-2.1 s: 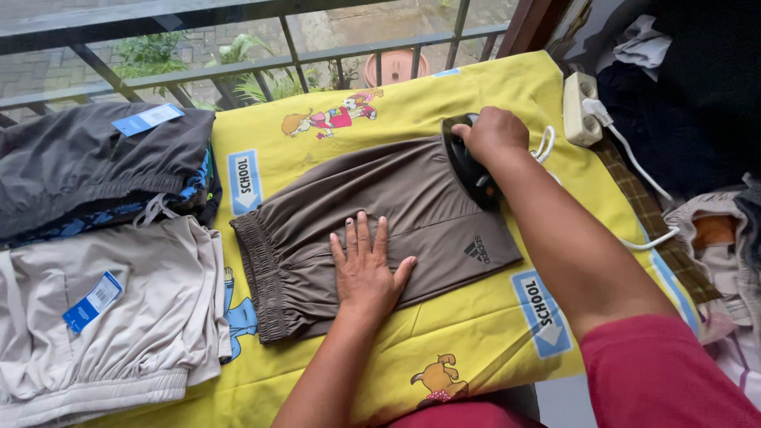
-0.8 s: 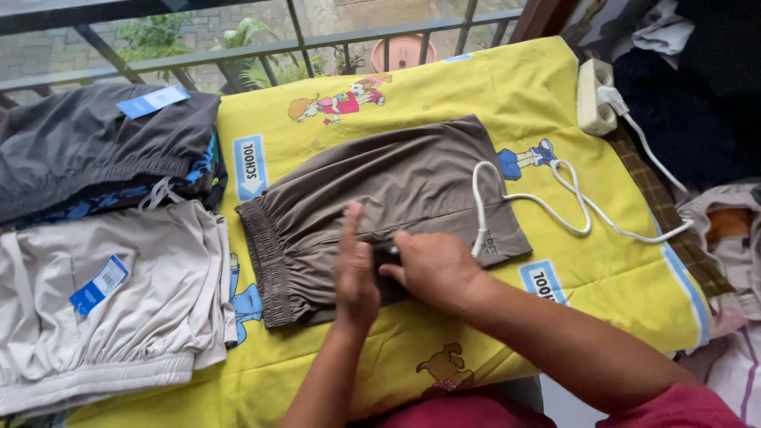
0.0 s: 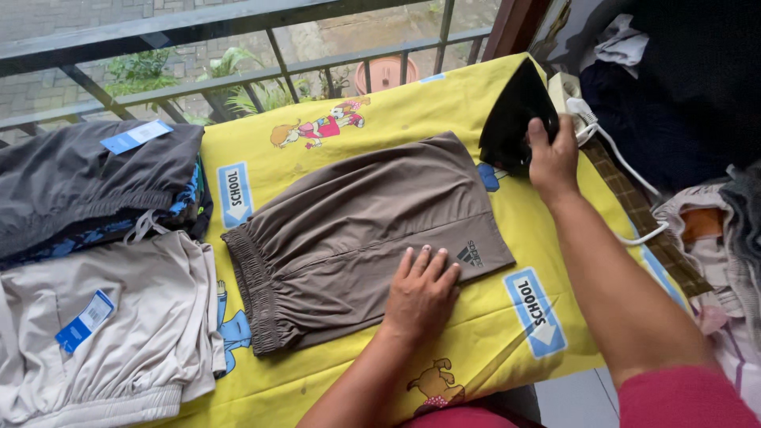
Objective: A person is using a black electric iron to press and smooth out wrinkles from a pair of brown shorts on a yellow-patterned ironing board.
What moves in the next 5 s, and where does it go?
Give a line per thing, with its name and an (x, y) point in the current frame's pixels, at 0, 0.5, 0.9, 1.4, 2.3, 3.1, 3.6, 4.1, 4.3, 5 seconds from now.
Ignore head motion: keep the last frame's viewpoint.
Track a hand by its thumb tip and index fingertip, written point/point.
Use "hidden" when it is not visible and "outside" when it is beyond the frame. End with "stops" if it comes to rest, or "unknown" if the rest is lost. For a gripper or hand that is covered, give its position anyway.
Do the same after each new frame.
black electric iron: (518, 124) (522, 144) (522, 144) (522, 144) (522, 144) (522, 144) (522, 144) (527, 140) (491, 163) (427, 189)
brown shorts: (366, 241) (361, 239) (346, 241) (311, 239) (396, 239) stops
left hand: (457, 289)/(458, 267) (459, 279)/(457, 262) (378, 220)/(371, 204) (278, 239)/(260, 195) (356, 259)/(331, 218) (375, 232)/(349, 194) (392, 260)/(354, 209) (406, 294)/(366, 239) (405, 295)/(364, 239) (403, 312)/(359, 247)
right hand: (534, 119)/(543, 129) (482, 225)/(510, 216) (432, 227)/(442, 215) (301, 307)/(302, 263) (439, 247)/(452, 199) (381, 206)/(389, 173) (472, 180)/(477, 192) (523, 152)/(539, 151) (488, 153)/(511, 150) (403, 158)/(433, 150)

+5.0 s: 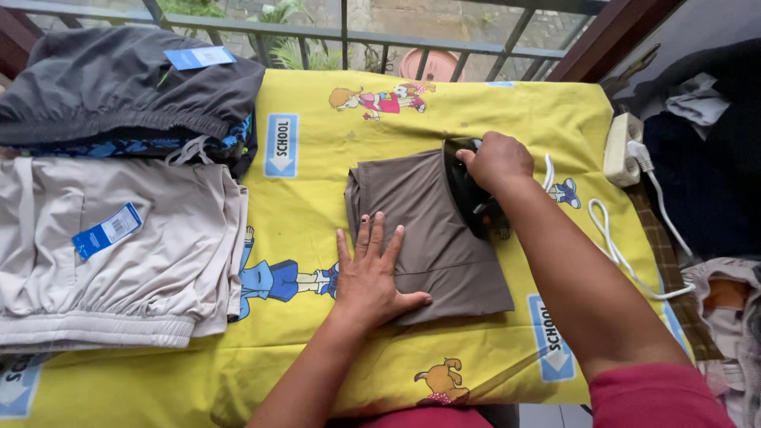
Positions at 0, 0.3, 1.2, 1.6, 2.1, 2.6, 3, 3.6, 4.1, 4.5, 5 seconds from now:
black electric iron: (474, 190) (491, 240) (506, 288) (507, 276) (453, 244) (387, 189) (442, 293) (481, 175) (523, 242) (535, 225) (549, 163)
brown shorts: (426, 238) (426, 238) (426, 238) (426, 238) (426, 238) (426, 238) (426, 238) (426, 238) (430, 242) (424, 255) (428, 254)
left hand: (430, 303)/(400, 229) (430, 301)/(400, 229) (450, 237)/(458, 216) (451, 219)/(446, 182) (427, 305)/(396, 246) (417, 298)/(381, 239) (421, 280)/(406, 230) (449, 335)/(428, 253) (435, 305)/(456, 277) (409, 324)/(451, 291) (411, 332)/(452, 296)
right hand: (460, 153)/(489, 153) (472, 203)/(500, 205) (502, 295)/(510, 268) (497, 267)/(517, 253) (442, 247)/(453, 224) (361, 165)/(385, 155) (422, 291)/(447, 275) (463, 144)/(488, 143) (505, 207)/(532, 211) (514, 200)/(541, 201) (551, 139)/(568, 150)

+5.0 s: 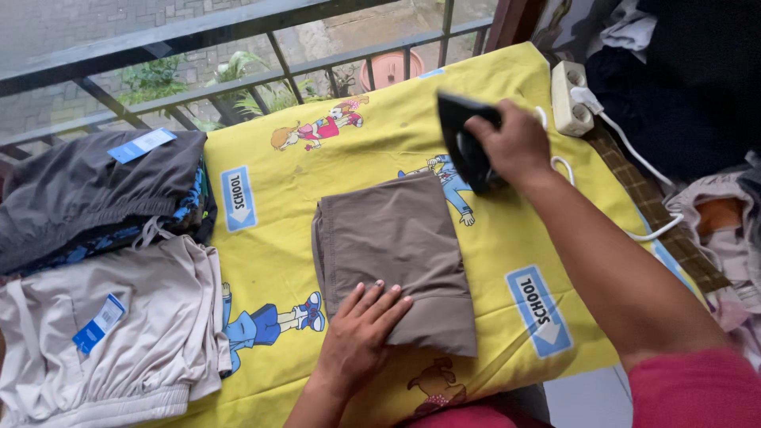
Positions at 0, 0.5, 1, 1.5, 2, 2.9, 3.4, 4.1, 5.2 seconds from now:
black electric iron: (473, 143) (492, 124) (489, 127) (489, 127) (489, 127) (368, 248) (391, 217) (376, 193) (296, 203)
brown shorts: (392, 262) (392, 264) (404, 268) (345, 229) (346, 227) (343, 236) stops
left hand: (383, 343)/(411, 300) (412, 321)/(426, 308) (382, 326)/(410, 308) (290, 250)/(229, 244) (342, 269)/(315, 241) (341, 288)/(303, 253) (339, 286)/(307, 254) (339, 287)/(305, 252) (277, 300)/(241, 266)
right hand: (469, 119)/(492, 124) (499, 153)/(526, 146) (439, 196)/(445, 173) (373, 162)/(393, 129) (407, 222)/(419, 183) (344, 234)/(372, 219) (371, 213)/(393, 191) (349, 191)/(367, 172) (254, 196)/(278, 171)

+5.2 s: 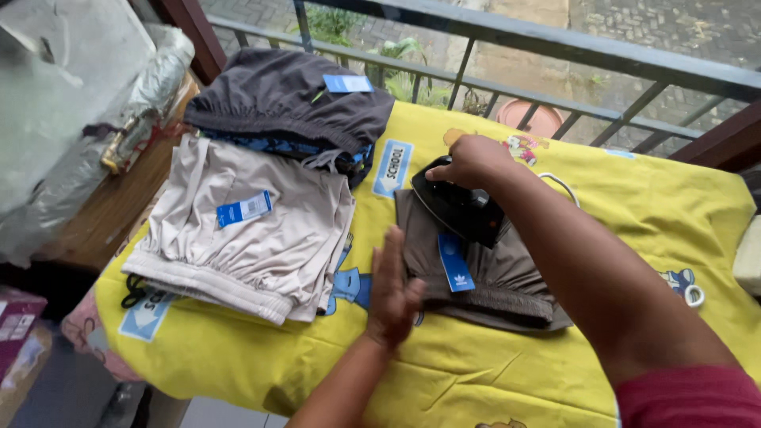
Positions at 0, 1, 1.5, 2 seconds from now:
black electric iron: (458, 202) (540, 246) stops
left hand: (422, 281)/(400, 232) (452, 287)/(446, 252) stops
right hand: (430, 177)/(455, 166) (522, 211)/(550, 211) (537, 245)/(558, 226) (533, 243)/(561, 230)

